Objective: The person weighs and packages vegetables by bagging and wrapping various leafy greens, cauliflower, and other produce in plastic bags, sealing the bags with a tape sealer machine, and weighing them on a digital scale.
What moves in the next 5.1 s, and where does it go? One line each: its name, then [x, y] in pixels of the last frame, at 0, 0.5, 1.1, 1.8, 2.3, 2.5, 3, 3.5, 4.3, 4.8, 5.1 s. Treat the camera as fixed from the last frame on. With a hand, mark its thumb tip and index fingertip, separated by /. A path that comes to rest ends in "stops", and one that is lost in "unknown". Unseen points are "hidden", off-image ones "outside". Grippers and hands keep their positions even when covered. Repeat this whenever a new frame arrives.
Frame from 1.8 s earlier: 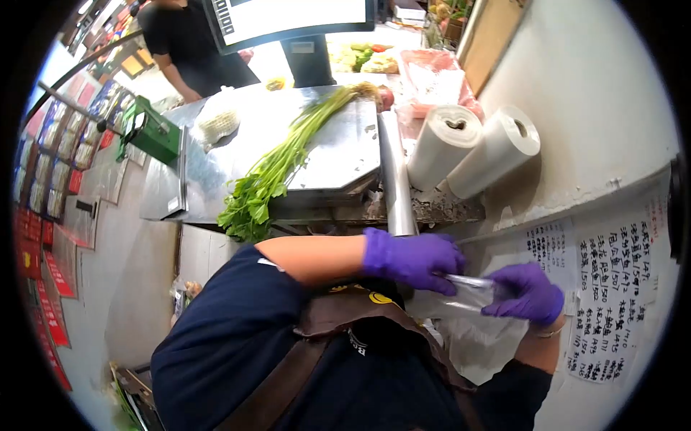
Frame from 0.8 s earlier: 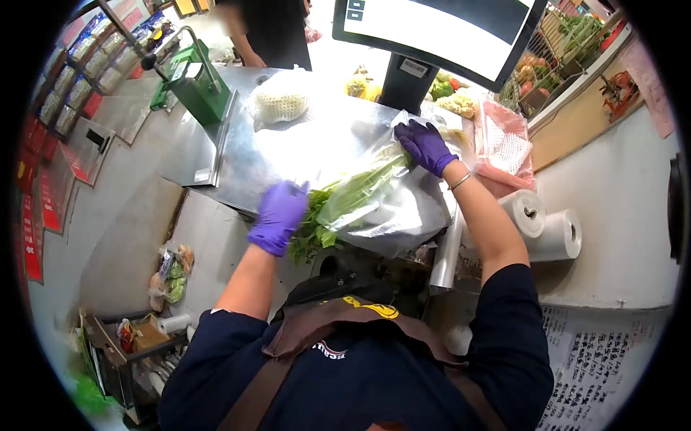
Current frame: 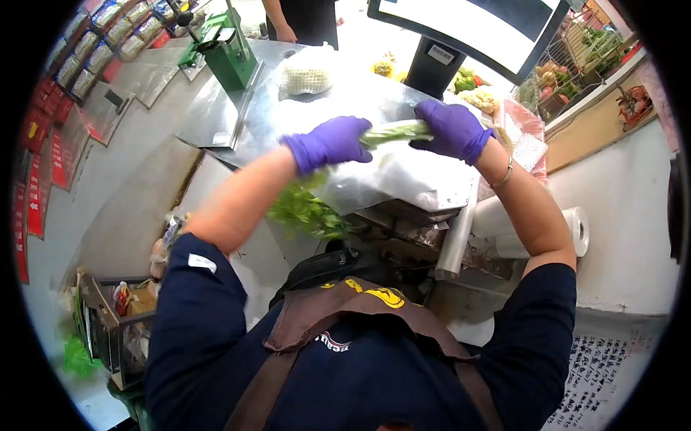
bunch of leafy celery: [351, 145] [340, 148] [318, 150] [315, 166] [333, 202] [332, 198] [339, 218] [304, 221] [252, 83] [262, 89] [262, 89]
clear plastic bag: [383, 167] [353, 186] [319, 182] [356, 194] [341, 204] [340, 202] [339, 222] [296, 228] [264, 29] [273, 9] [273, 9]
cauliflower in white foam net: [307, 72] [307, 72] [307, 72] [307, 72] [307, 72] [307, 72] [307, 72] [307, 72] [307, 72] [314, 79] [313, 85]
white price label: hidden hidden hidden hidden [437, 229] [437, 227] [377, 211] [334, 205] hidden hidden hidden
left hand: [370, 153]/[364, 138] [370, 165]/[357, 156] [340, 168]/[335, 164] [313, 176]/[312, 164] [342, 204]/[347, 213] [342, 200]/[347, 209] [352, 225]/[359, 223] [313, 232]/[327, 225] [264, 75]/[257, 68] [307, 55]/[301, 61] [301, 62]/[305, 74]
right hand: [416, 138]/[423, 119] [395, 136]/[397, 121] [373, 136]/[367, 120] [483, 164]/[490, 166] [441, 227]/[447, 222] [438, 232]/[441, 228] [386, 202]/[386, 185] [348, 211]/[341, 187] [406, 191]/[423, 175] [389, 185]/[406, 168] [371, 140]/[389, 128]

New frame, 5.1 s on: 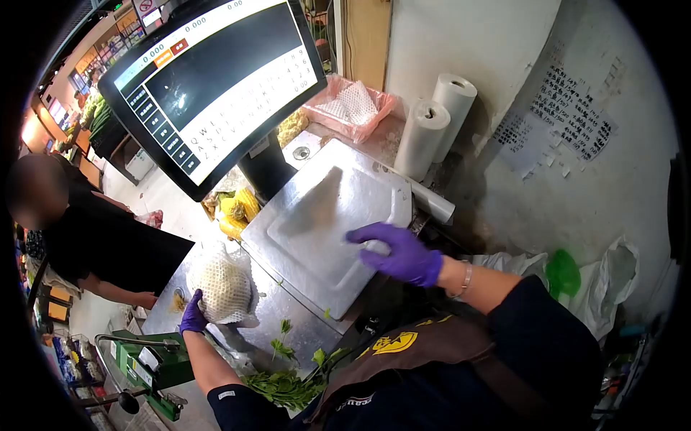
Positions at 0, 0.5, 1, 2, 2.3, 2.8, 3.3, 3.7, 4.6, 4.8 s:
cauliflower in white foam net: [223, 287] [228, 294] [226, 277] [310, 217] stops
clear plastic bag: hidden hidden hidden hidden hidden hidden hidden hidden [441, 190] [442, 172]
thin roll of clear plastic bags: [421, 194] [421, 194] [421, 194] [421, 194] [421, 194] [412, 181] [417, 187] [415, 172] [411, 179] [419, 176]
left hand: [197, 291]/[208, 290] [210, 304]/[220, 296] [206, 312]/[207, 295] [222, 196]/[186, 214] [175, 77]/[105, 86] [373, 106]/[357, 81] [432, 119]/[402, 128] [420, 99]/[411, 104] [442, 189]/[427, 198] [443, 190]/[414, 188]
right hand: [364, 260]/[352, 238] [223, 274]/[247, 265] [244, 262]/[254, 240] [485, 143]/[480, 152] [489, 156]/[487, 163] [452, 198]/[453, 185] [438, 211]/[434, 185] [443, 197]/[440, 171] [447, 195]/[448, 199] [454, 175]/[456, 175]

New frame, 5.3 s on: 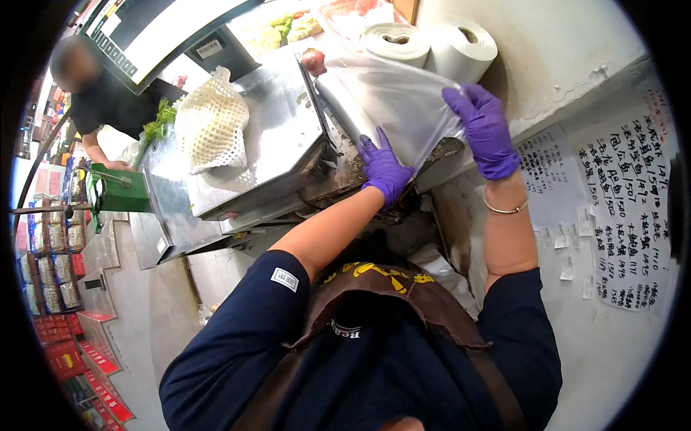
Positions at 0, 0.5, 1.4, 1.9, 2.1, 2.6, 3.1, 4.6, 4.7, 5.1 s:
clear plastic bag: [399, 108] [426, 68] [377, 206] [153, 243] [131, 260] [134, 273] [168, 273] [109, 247] [78, 258] [141, 221]
thin roll of clear plastic bags: [354, 121] [358, 113] [354, 137] stops
left hand: [411, 166]/[375, 126] [401, 174]/[375, 129] [330, 200]/[345, 226] [123, 258]/[144, 260] [120, 273]/[137, 273] [122, 270]/[128, 270] [155, 256]/[159, 244] [105, 274]/[104, 267] [72, 293]/[69, 282] [128, 254]/[138, 254]
right hand: [447, 89]/[443, 101] [499, 20]/[497, 27] [619, 41]/outside [199, 175]/[200, 167] [137, 208]/[152, 185] [140, 260]/[143, 263] [145, 237]/[156, 239] [105, 214]/[92, 206] [73, 212]/[53, 212] [142, 179]/[137, 134]

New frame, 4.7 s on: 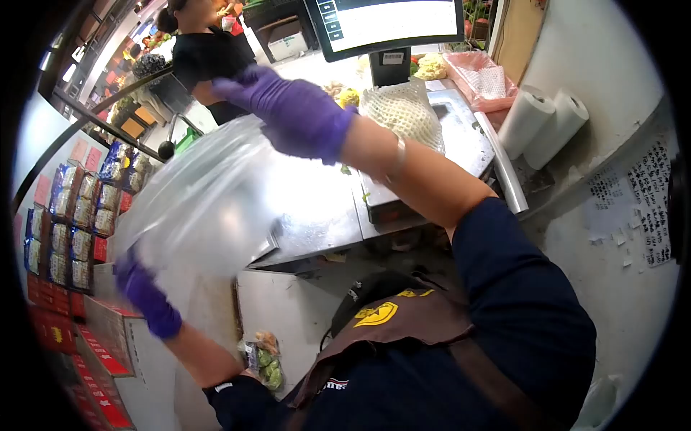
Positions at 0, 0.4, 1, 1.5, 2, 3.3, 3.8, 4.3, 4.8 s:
cauliflower in white foam net: [402, 116] [402, 116] [397, 128] [391, 133] [356, 208] [284, 187] [319, 154] [397, 129] [400, 138]
clear plastic bag: [200, 199] [270, 201] [310, 190] [303, 171] [289, 180] [274, 178] [294, 184] [403, 167] [411, 176]
left hand: [136, 257]/[135, 240] [238, 237]/[252, 241] [258, 162]/[270, 177] [338, 128]/[333, 147] [262, 156]/[268, 176] [270, 185]/[272, 182] [327, 247]/[326, 236] [363, 242]/[366, 238] [357, 253]/[360, 246]
right hand: [261, 116]/[222, 92] [356, 137]/[376, 88] [414, 98]/[411, 110] [407, 103]/[399, 109] [379, 151]/[357, 164] [308, 169]/[306, 164] [343, 145]/[334, 135] [393, 148]/[405, 125] [473, 236]/[470, 217]

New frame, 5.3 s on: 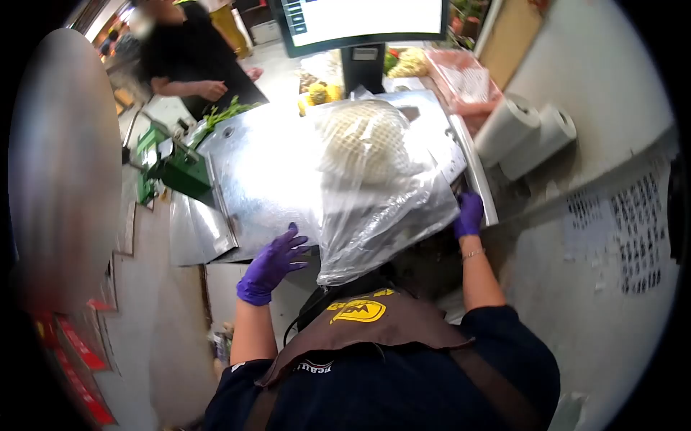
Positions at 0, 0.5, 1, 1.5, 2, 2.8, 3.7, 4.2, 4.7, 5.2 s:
cauliflower in white foam net: [365, 140] [365, 140] [365, 140] [360, 155] [302, 188] [204, 212] [204, 210] [189, 208] [222, 188] [221, 194]
clear plastic bag: [373, 189] [373, 189] [373, 179] [360, 166] [258, 191] [180, 207] [188, 206] [173, 207] [216, 189] [223, 196]
bunch of green onions: hidden hidden hidden hidden [189, 53] [189, 53] [189, 53] [189, 53] [189, 53] [259, 116]
green bag sealer's metal lever with black knob: [125, 156] [125, 156] [125, 156] [125, 156] [125, 156] [125, 156] [182, 245] [123, 154] stops
left hand: [277, 239]/[296, 229] [319, 244]/[323, 246] [346, 240]/[357, 242] [385, 219]/[392, 218] [220, 224]/[233, 208] [138, 171]/[136, 166] [146, 183]/[148, 184] [150, 166]/[150, 160] [190, 159]/[190, 160] [217, 184]/[216, 176]
right hand: [456, 200]/[462, 196] [388, 101]/[389, 97] [424, 179]/[442, 153] [398, 262]/[386, 239] [246, 206]/[206, 179] [167, 182]/[174, 176] [191, 247]/[200, 251] [187, 199]/[199, 172] [240, 142]/[257, 141] [270, 144]/[288, 120]

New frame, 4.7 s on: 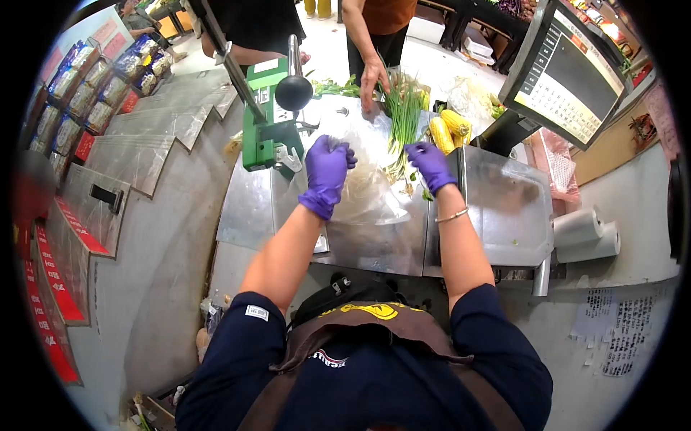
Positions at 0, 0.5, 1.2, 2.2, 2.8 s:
cauliflower in white foam net: [356, 189] [345, 190] [351, 158] [379, 152] [379, 152]
clear plastic bag: [362, 192] [355, 197] [349, 162] [375, 142] [375, 142]
bunch of green onions: [404, 129] [401, 122] [476, 126] [498, 211] [490, 227]
left hand: [346, 142]/[344, 142] [354, 182]/[354, 172] [369, 191]/[376, 161] [328, 349]/[312, 353] [470, 264]/[479, 232]
right hand: [400, 148]/[408, 152] [390, 150]/[417, 135] [493, 176]/[484, 148] [524, 201]/[519, 191] [524, 213]/[518, 205]

